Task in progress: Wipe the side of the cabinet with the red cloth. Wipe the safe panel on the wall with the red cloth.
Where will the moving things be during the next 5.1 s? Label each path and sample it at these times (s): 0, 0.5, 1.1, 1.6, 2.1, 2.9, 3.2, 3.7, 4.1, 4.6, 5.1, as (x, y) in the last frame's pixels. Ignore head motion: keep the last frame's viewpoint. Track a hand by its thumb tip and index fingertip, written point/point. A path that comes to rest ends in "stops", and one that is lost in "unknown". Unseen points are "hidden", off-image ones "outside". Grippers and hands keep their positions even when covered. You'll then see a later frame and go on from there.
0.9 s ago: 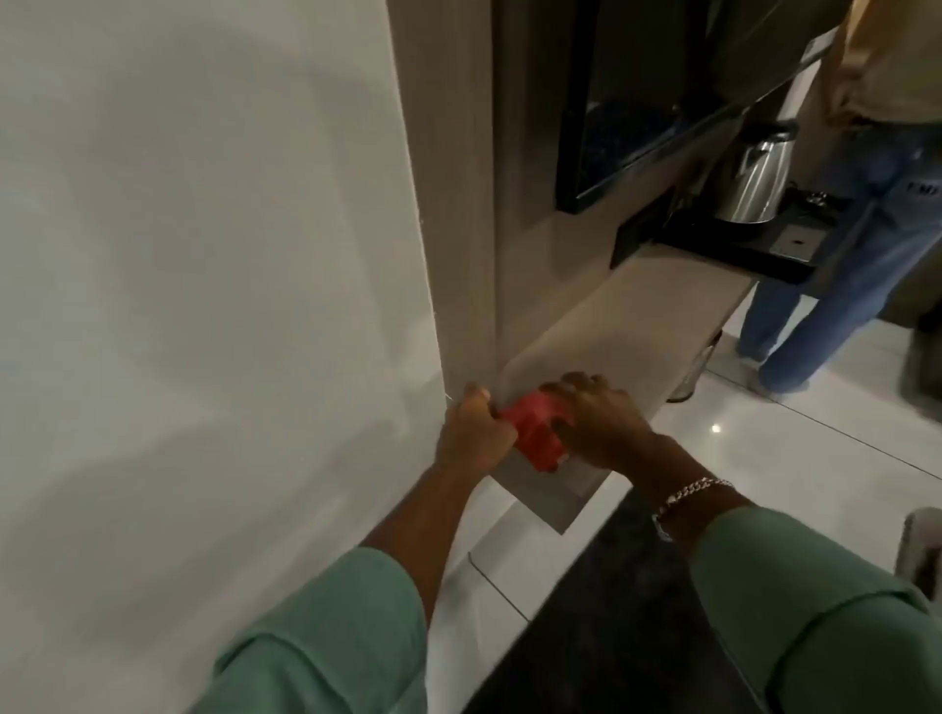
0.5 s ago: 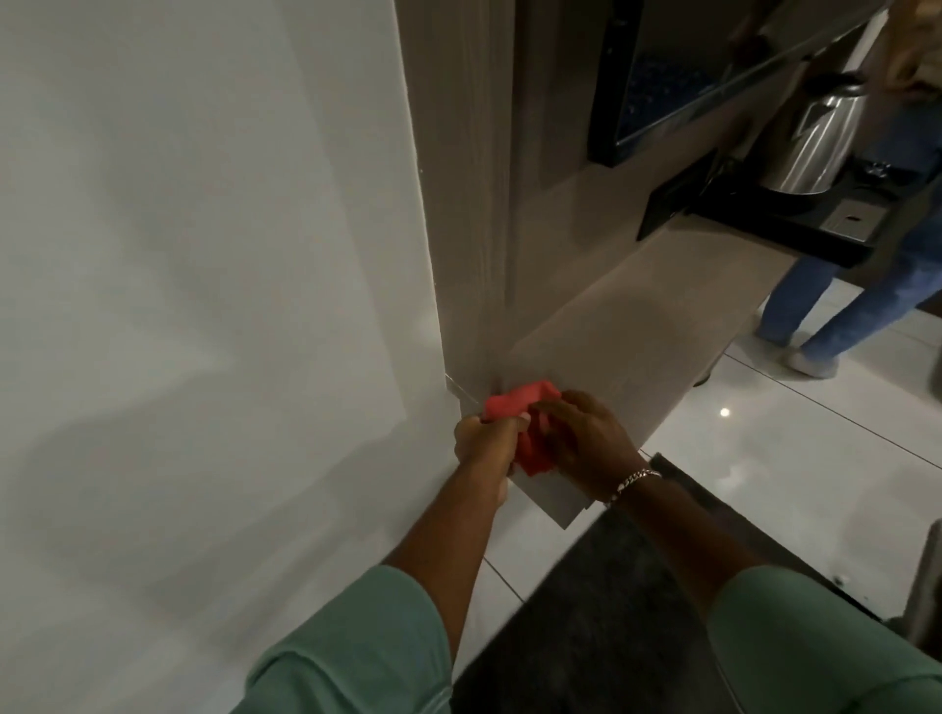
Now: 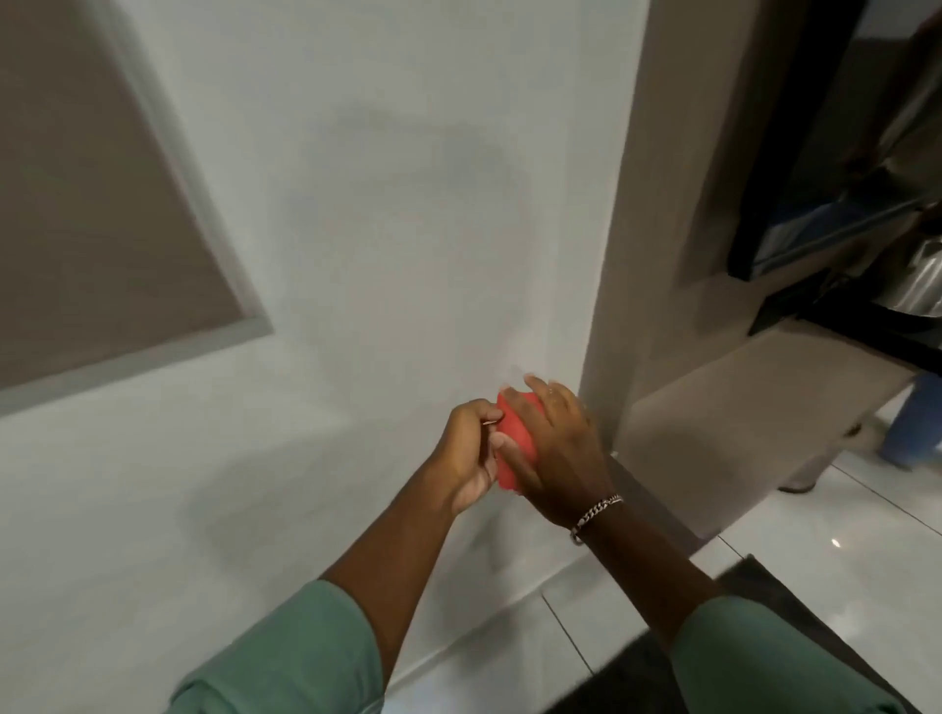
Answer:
red cloth: (517, 437) outside outside outside outside outside outside outside outside outside outside
left hand: (487, 419)/(517, 419) outside outside outside outside outside unknown
right hand: (484, 434)/(494, 386) outside outside outside outside outside outside outside outside outside outside

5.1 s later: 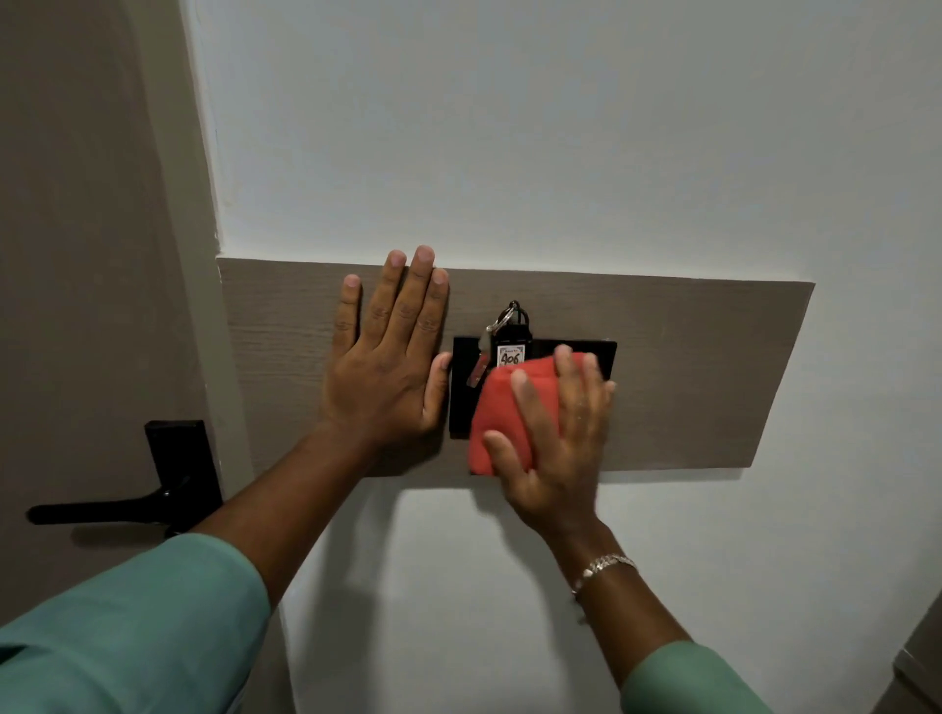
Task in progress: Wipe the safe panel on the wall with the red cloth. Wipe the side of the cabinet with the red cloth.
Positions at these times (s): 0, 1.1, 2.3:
red cloth: (525, 414) (632, 441) outside
left hand: (443, 347)/(432, 268) (624, 452)/(627, 450) outside
right hand: (490, 422)/(521, 365) (626, 453)/(643, 383) outside

